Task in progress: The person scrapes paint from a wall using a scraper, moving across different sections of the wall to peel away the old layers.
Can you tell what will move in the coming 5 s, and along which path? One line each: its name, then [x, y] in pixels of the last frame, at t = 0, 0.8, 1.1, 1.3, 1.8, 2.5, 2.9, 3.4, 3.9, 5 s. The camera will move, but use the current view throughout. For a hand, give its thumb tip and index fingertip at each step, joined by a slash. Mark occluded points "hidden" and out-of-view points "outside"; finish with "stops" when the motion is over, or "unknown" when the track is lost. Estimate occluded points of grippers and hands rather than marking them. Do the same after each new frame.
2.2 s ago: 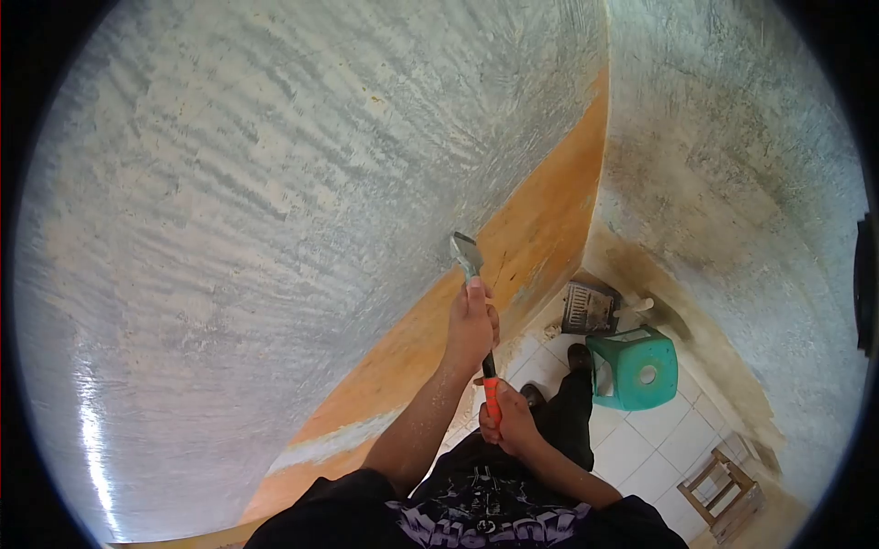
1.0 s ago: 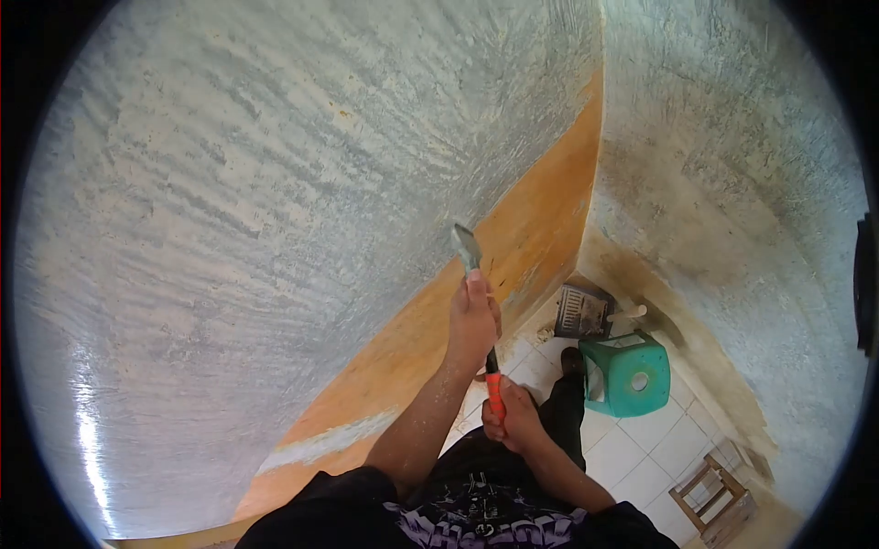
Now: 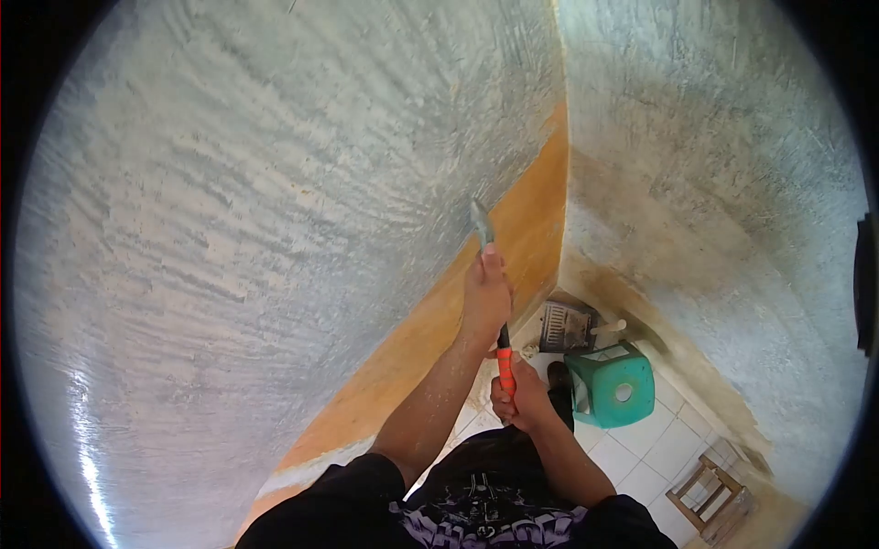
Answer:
paint scraper with black and orange handle: [499, 302] [453, 367] [454, 358] [451, 365] [457, 356] [494, 315] [519, 273] [541, 249] [562, 230] [568, 220]
left hand: [487, 248]/[501, 269] [434, 325]/[452, 336] [436, 317]/[454, 331] [436, 318]/[453, 331] [441, 312]/[459, 325] [477, 262]/[495, 267] [501, 217]/[522, 229] [524, 191]/[542, 205] [545, 172]/[562, 187] [550, 161]/[567, 177]
right hand: [517, 353]/[488, 358] [479, 406]/[459, 414] [477, 402]/[454, 409] [474, 406]/[454, 413] [480, 400]/[458, 407] [508, 384]/[515, 360] [527, 351]/[530, 329] [552, 327]/[551, 308] [576, 301]/[573, 286] [582, 289]/[578, 274]

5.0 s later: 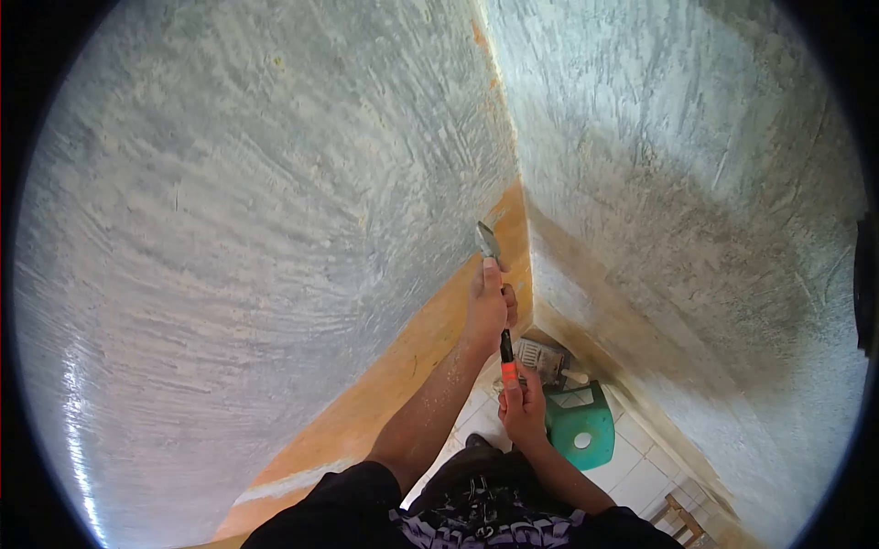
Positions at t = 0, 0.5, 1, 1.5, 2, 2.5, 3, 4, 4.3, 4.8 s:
paint scraper with black and orange handle: [504, 314] [512, 305] [522, 292] [530, 284] [522, 300] [469, 382] [434, 381] [420, 387] [419, 388] [397, 407]
left hand: [490, 256]/[509, 270] [497, 253]/[514, 266] [510, 234]/[525, 250] [519, 222]/[535, 238] [506, 240]/[527, 254] [424, 364]/[445, 368] [387, 379]/[410, 373] [375, 388]/[399, 378] [375, 389]/[395, 380] [355, 405]/[375, 396]
right hand: [511, 380]/[513, 361] [517, 375]/[518, 357] [525, 361]/[526, 342] [531, 351]/[531, 336] [534, 364]/[533, 348] [526, 400]/[518, 400] [491, 383]/[493, 387] [471, 390]/[475, 387] [470, 394]/[473, 391] [452, 408]/[454, 402]

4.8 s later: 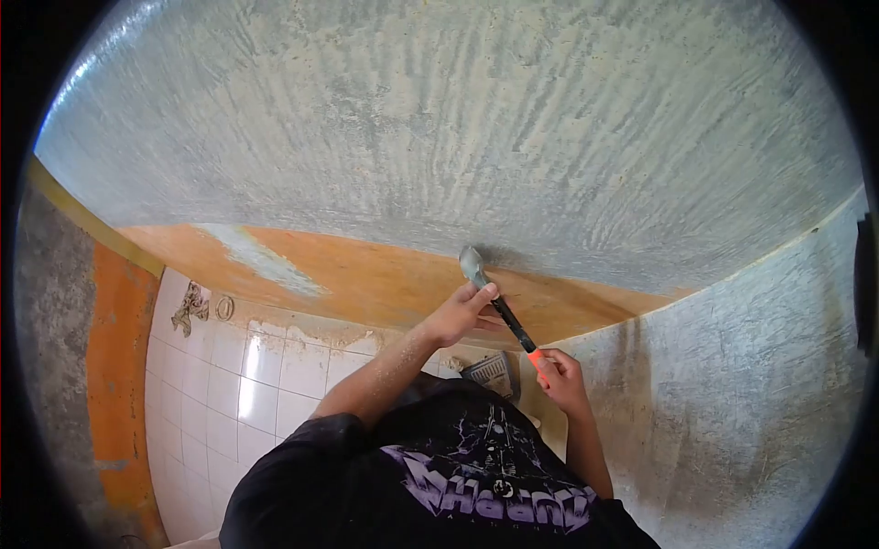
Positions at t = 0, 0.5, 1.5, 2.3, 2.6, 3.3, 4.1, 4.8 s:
paint scraper with black and orange handle: [510, 318] [515, 322] [478, 311] [470, 312] [474, 312] [431, 303] [365, 291] [331, 289]
left hand: [497, 286]/[507, 295] [501, 290]/[508, 300] [463, 278]/[476, 289] [452, 279]/[462, 292] [457, 280]/[466, 292] [408, 267]/[424, 284] [338, 255]/[354, 266] [300, 247]/[321, 251]
right hand: [543, 359]/[538, 356] [538, 366]/[532, 364] [516, 359]/[511, 356] [502, 362]/[498, 360] [505, 365]/[501, 363] [464, 356]/[462, 354] [398, 339]/[402, 339] [362, 336]/[367, 335]

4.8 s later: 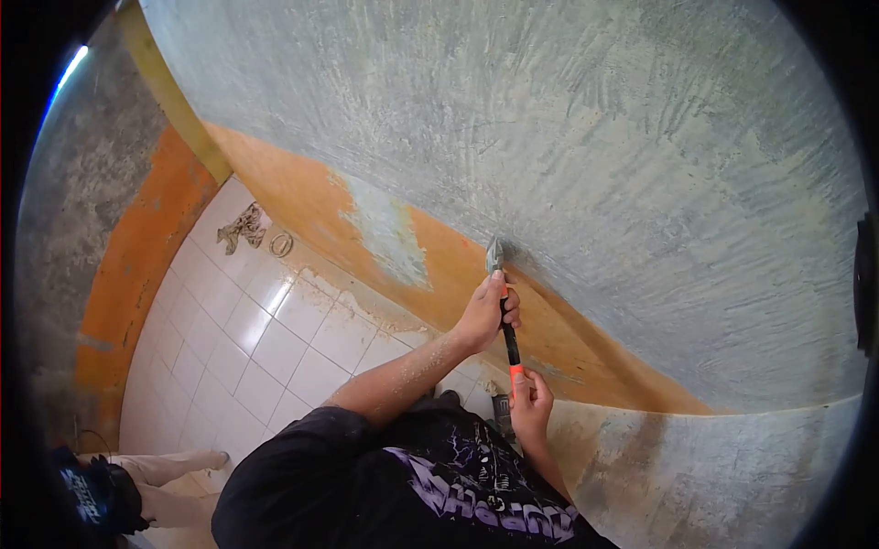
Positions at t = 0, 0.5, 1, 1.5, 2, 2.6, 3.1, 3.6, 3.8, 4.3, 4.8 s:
paint scraper with black and orange handle: [507, 323] [489, 308] [425, 265] [388, 250] [374, 239] [336, 214] [349, 223] [332, 216] [329, 216] [317, 209] [303, 200]
left hand: [497, 272]/[513, 283] [479, 257]/[492, 271] [410, 216]/[422, 232] [379, 202]/[388, 219] [362, 192]/[373, 209] [323, 170]/[334, 184] [335, 175]/[347, 191] [323, 172]/[333, 187] [320, 172]/[329, 187] [311, 169]/[318, 184] [297, 160]/[304, 174]
right hand: [518, 374]/[515, 372] [503, 363]/[499, 362] [442, 320]/[442, 324] [397, 302]/[402, 308] [383, 289]/[388, 296] [349, 257]/[353, 265] [366, 270]/[365, 271] [345, 263]/[343, 266] [339, 264]/[339, 267] [324, 256]/[324, 261] [309, 240]/[310, 248]

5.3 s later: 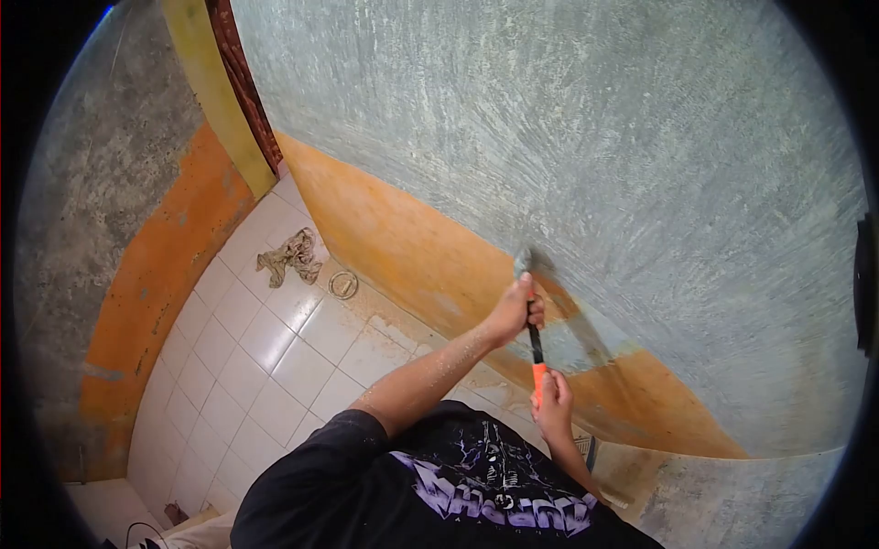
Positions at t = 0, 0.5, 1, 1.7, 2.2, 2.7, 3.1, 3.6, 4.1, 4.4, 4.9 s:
paint scraper with black and orange handle: [533, 325] [548, 335] [557, 338] [557, 343] [531, 320] [495, 300] [476, 291] [445, 271] [428, 260] [404, 240] [394, 237]
left hand: [526, 274]/[532, 292] [544, 286]/[549, 306] [551, 287]/[556, 306] [556, 292]/[560, 312] [523, 268]/[529, 289] [487, 248]/[493, 268] [469, 237]/[475, 258] [439, 217]/[446, 237] [422, 207]/[429, 227] [396, 193]/[404, 211] [389, 190]/[397, 208]
right hand: [547, 374]/[538, 374] [561, 384]/[552, 386] [571, 384]/[561, 390] [566, 389]/[557, 390] [547, 367]/[537, 371] [509, 348]/[500, 352] [491, 338]/[483, 341] [458, 318]/[452, 324] [442, 306]/[440, 311] [418, 286]/[418, 293] [404, 283]/[404, 290]

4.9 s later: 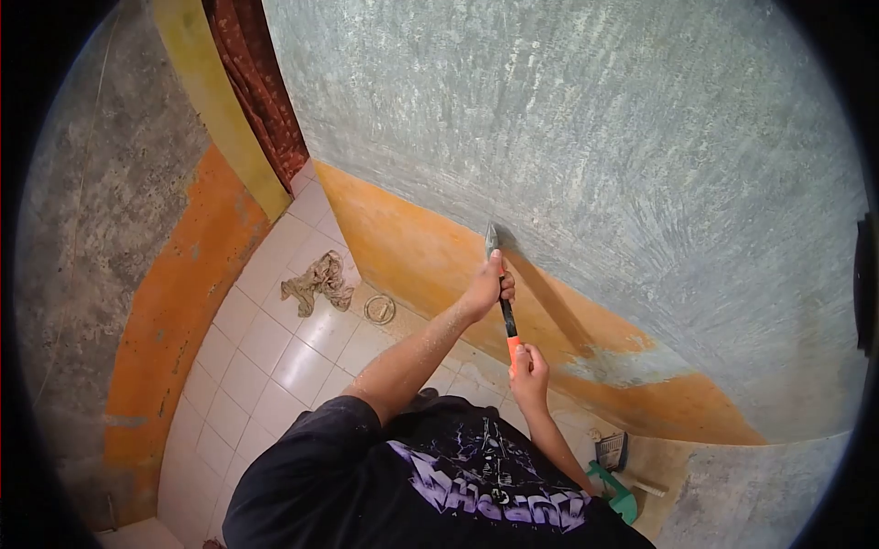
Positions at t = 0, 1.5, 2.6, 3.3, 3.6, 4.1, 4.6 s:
paint scraper with black and orange handle: [505, 301] [515, 306] [486, 289] [437, 261] [433, 258] [441, 268] [464, 284]
left hand: [497, 250]/[505, 269] [501, 256]/[514, 271] [474, 241]/[487, 258] [426, 213]/[439, 232] [424, 214]/[437, 232] [437, 223]/[448, 242] [464, 241]/[471, 256]
right hand: [522, 348]/[516, 351] [530, 349]/[522, 352] [497, 338]/[491, 340] [448, 309]/[447, 312] [444, 307]/[444, 310] [444, 322]/[442, 323] [466, 333]/[464, 335]

